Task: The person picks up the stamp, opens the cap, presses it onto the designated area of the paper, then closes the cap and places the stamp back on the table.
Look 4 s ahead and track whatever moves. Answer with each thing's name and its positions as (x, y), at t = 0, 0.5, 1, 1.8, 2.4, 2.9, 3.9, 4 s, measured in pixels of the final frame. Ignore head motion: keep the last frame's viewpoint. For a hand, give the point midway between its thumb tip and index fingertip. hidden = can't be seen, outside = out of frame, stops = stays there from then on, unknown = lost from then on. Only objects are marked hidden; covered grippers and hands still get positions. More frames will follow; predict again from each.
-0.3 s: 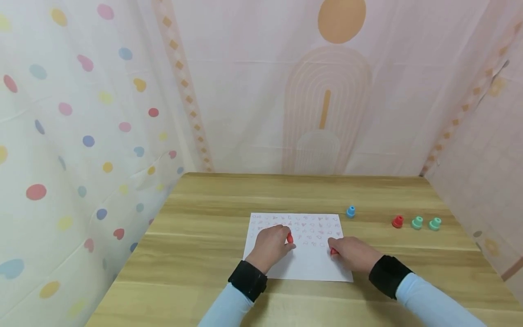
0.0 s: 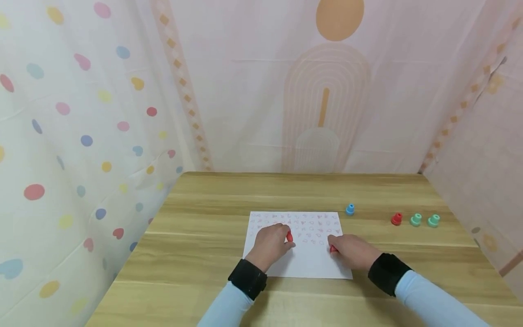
red stamp: (333, 249) (328, 228) (321, 226) (307, 231) (306, 232) (305, 231) (308, 230) (310, 230)
red stamp cap: (289, 236) (290, 235) (294, 233) (298, 233) (299, 234) (298, 233) (302, 232) (304, 231)
left hand: (279, 242) (280, 241) (284, 239) (288, 237) (289, 238) (288, 235) stops
right hand: (319, 253) (312, 232) (305, 228) (291, 233) (289, 235) (288, 234) (293, 232) (295, 231)

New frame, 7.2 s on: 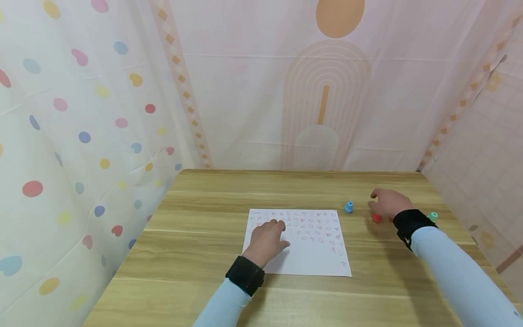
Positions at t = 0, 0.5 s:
right hand: (357, 200) (338, 198)

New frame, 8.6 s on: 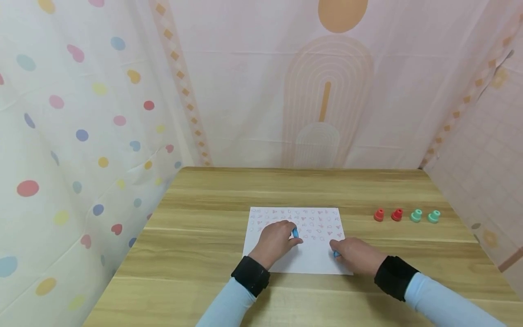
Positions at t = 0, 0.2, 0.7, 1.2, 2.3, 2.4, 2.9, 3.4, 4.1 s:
blue stamp: (336, 253) (336, 254) (336, 254) (336, 254) (337, 240) (337, 231) (327, 222) (314, 228) (310, 232)
right hand: (321, 256) (321, 255) (321, 256) (320, 257) (320, 243) (320, 234) (310, 224) (299, 230) (293, 234)

